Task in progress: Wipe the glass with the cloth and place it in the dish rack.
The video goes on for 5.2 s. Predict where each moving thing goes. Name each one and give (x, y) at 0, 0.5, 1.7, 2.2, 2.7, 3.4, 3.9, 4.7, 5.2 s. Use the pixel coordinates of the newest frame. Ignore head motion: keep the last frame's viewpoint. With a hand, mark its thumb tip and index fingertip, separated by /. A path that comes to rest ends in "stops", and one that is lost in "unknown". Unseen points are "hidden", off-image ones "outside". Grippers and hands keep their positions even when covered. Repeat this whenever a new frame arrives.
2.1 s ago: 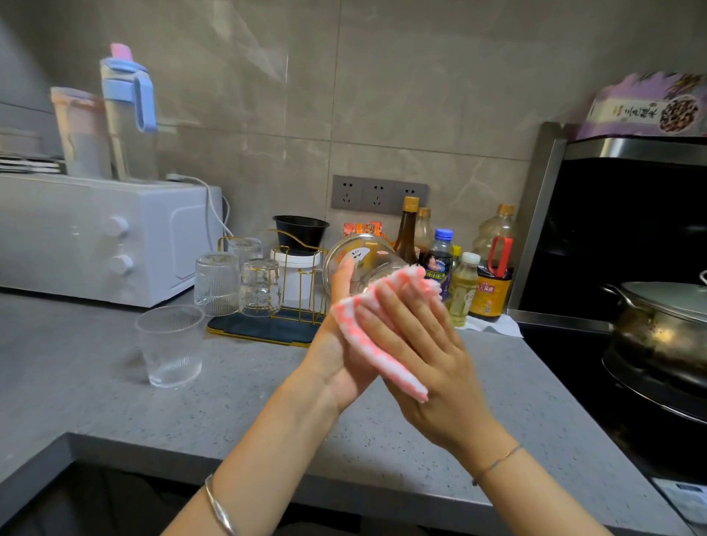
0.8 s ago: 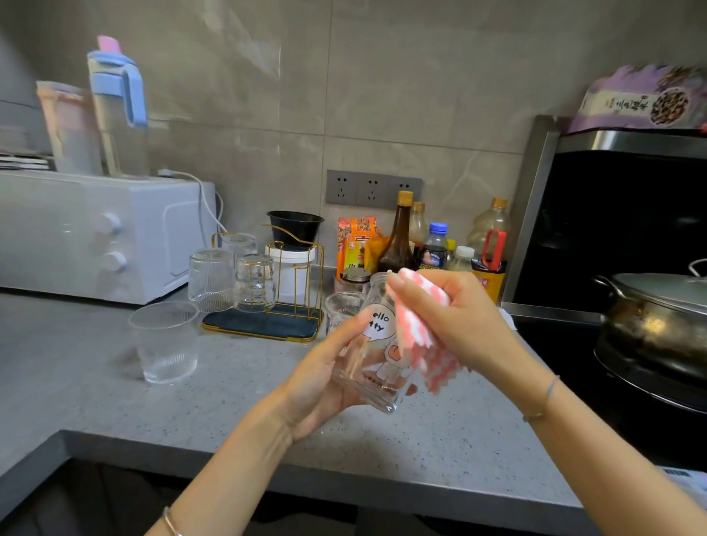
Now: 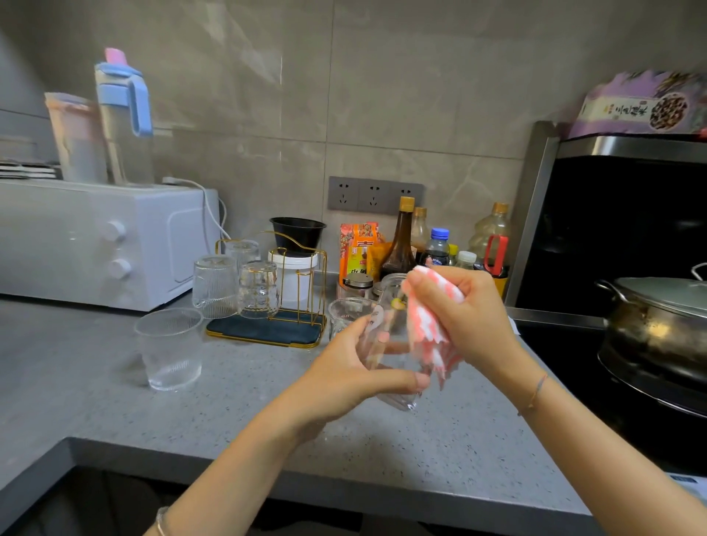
Hello Kitty printed glass: (398, 340) (398, 327) (392, 318) (400, 319) (382, 328) (378, 326) (380, 335) (338, 333) (300, 281)
pink and white striped cloth: (431, 323) (441, 309) (429, 305) (440, 306) (408, 313) (407, 314) (415, 320) (427, 426) (416, 414)
left hand: (429, 385)/(398, 319) (438, 360)/(414, 312) (422, 358)/(397, 299) (406, 337)/(417, 321) (424, 364)/(401, 313) (425, 365)/(397, 312) (397, 348)/(417, 344) (362, 332)/(340, 321) (303, 262)/(292, 263)
right hand: (407, 270)/(411, 303) (417, 256)/(411, 284) (410, 255)/(410, 286) (420, 251)/(413, 278) (388, 261)/(397, 295) (387, 263)/(398, 298) (398, 267)/(391, 298) (409, 387)/(417, 407) (327, 285)/(317, 289)

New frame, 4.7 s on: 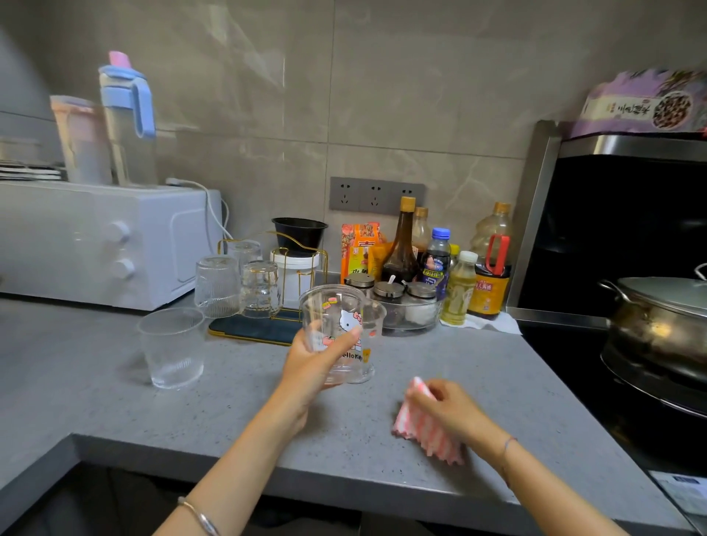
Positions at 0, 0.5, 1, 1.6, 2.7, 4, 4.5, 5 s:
Hello Kitty printed glass: (337, 333) (297, 279) (290, 213) (296, 219) (284, 268) stops
left hand: (360, 331)/(338, 320) (301, 262)/(291, 263) (270, 205)/(275, 218) (263, 226)/(264, 223) (264, 230)/(265, 220) (304, 303)/(299, 283) (213, 351)/(165, 304) (202, 358)/(145, 348)
right hand: (408, 387)/(416, 407) (325, 285)/(316, 289) (303, 202)/(320, 210) (292, 206)/(311, 191) (272, 261)/(269, 247) (316, 287)/(311, 274) (270, 347)/(266, 331) (254, 353)/(253, 343)

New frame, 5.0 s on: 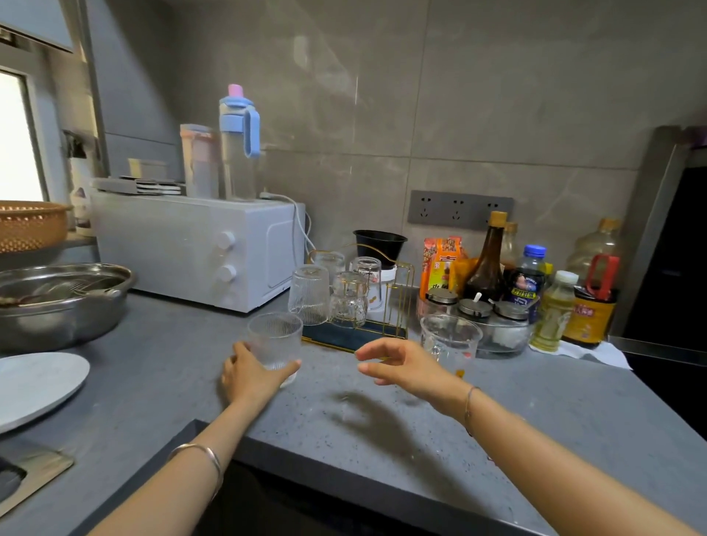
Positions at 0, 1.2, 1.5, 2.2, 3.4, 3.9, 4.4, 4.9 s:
pink and white striped cloth: hidden (525, 443) (559, 434) (525, 352) (512, 382) (503, 358) (537, 314) (522, 356)
clear ribbed glass: (276, 347) (489, 411) (494, 402) (500, 345) (501, 329) (500, 323) (513, 338) (501, 317)
left hand: (299, 362)/(250, 348) (510, 419)/(451, 385) (509, 408)/(476, 388) (501, 332)/(493, 327) (473, 327)/(511, 334) (468, 315)/(512, 325) (488, 316)/(523, 318) (482, 303)/(515, 314)
right hand: (357, 364)/(354, 354) (508, 449)/(531, 443) (580, 404)/(560, 409) (528, 328)/(545, 284) (512, 354)/(499, 337) (509, 361)/(488, 315) (542, 305)/(538, 260) (523, 367)/(518, 313)

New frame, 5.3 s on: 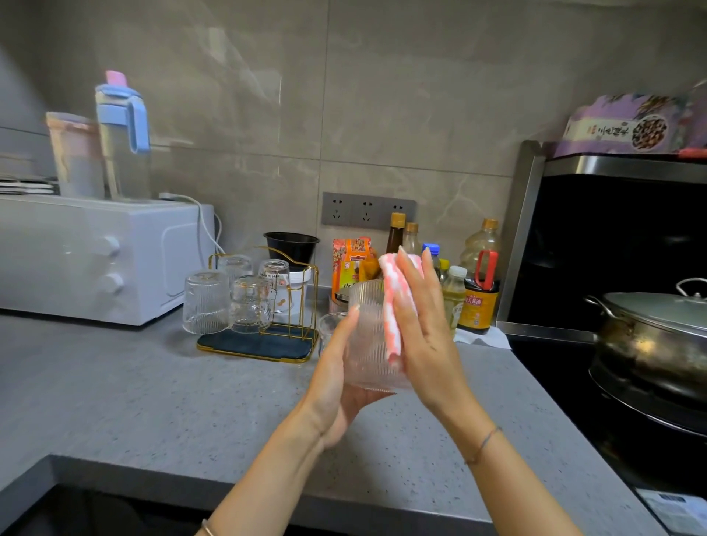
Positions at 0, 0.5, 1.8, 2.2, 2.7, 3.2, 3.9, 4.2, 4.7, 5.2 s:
pink and white striped cloth: (395, 304) (370, 362) (398, 310) (376, 368) (398, 316) (375, 359) (371, 359) (374, 359) (397, 328) (381, 366)
clear ribbed glass: (373, 336) (367, 314) (376, 336) (372, 313) (375, 335) (374, 314) (365, 312) (373, 314) (374, 341) (377, 325)
left hand: (361, 309)/(395, 314) (353, 295)/(396, 311) (369, 303)/(402, 310) (366, 290)/(405, 311) (369, 302)/(407, 312) (360, 291)/(405, 310) (353, 293)/(403, 313) (356, 295)/(405, 313) (379, 314)/(410, 327) (363, 305)/(404, 321)
right hand: (399, 289)/(396, 249) (373, 366)/(376, 309) (400, 301)/(404, 256) (377, 369)/(377, 315) (405, 309)/(406, 260) (382, 355)/(383, 302) (375, 361)/(375, 307) (379, 356)/(382, 302) (399, 318)/(400, 272) (389, 358)/(394, 305)

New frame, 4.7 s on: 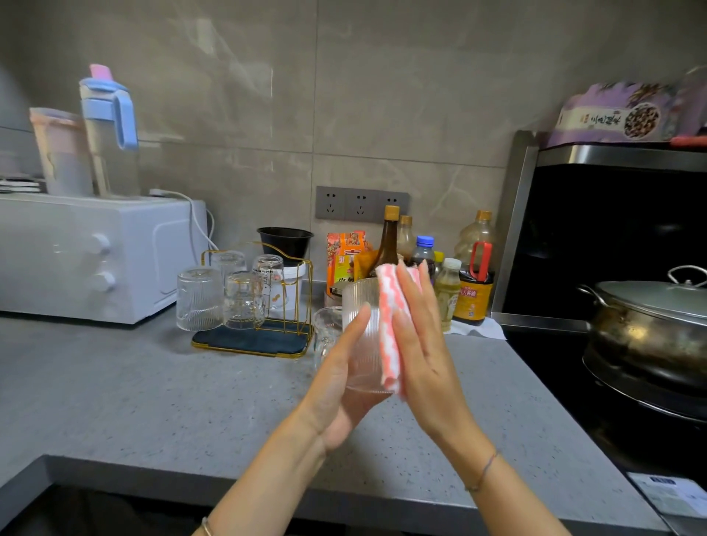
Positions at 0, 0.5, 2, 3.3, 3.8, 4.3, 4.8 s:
pink and white striped cloth: (390, 320) (375, 358) (380, 365) (386, 334) (375, 365) (407, 322) (430, 334)
clear ribbed glass: (368, 334) (370, 317) (363, 310) (363, 333) (367, 318) (377, 339) (382, 360)
left hand: (373, 307)/(403, 319) (356, 298)/(398, 313) (359, 288)/(404, 306) (358, 302)/(401, 314) (352, 297)/(402, 315) (366, 307)/(409, 326) (368, 325)/(404, 343)
right hand: (392, 310)/(393, 263) (383, 350)/(387, 297) (373, 364)/(389, 300) (383, 326)/(390, 273) (370, 362)/(378, 307) (410, 297)/(408, 259) (399, 278)/(397, 322)

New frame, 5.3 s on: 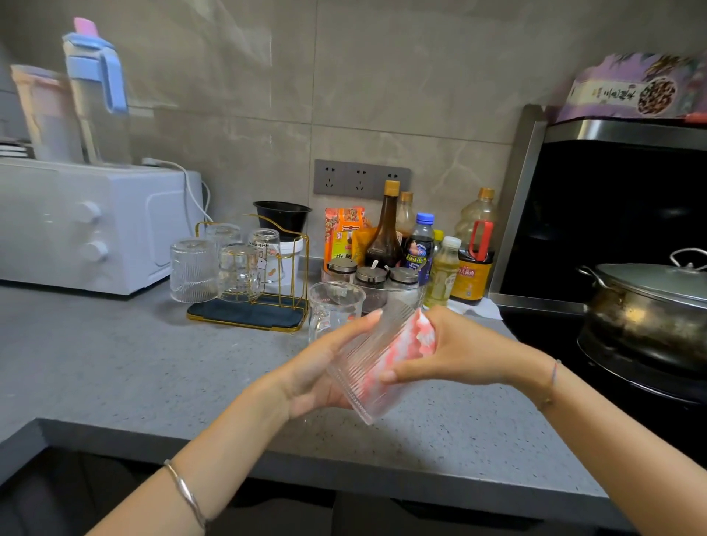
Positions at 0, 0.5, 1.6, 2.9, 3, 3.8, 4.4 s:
pink and white striped cloth: (405, 346) (390, 369) (405, 358) (400, 346) (400, 349) (397, 339) (409, 334)
clear ribbed glass: (381, 359) (384, 354) (394, 356) (399, 345) (399, 343) (395, 345) (402, 340)
left hand: (381, 310)/(403, 337) (349, 295)/(368, 311) (380, 343)/(374, 305) (352, 294)/(374, 306) (347, 296)/(366, 300) (348, 289)/(359, 288) (367, 314)/(377, 286)
right hand: (378, 375)/(372, 353) (352, 398)/(342, 365) (383, 375)/(367, 348) (377, 365)/(371, 329) (372, 373)/(363, 338) (378, 359)/(366, 325) (387, 355)/(378, 318)

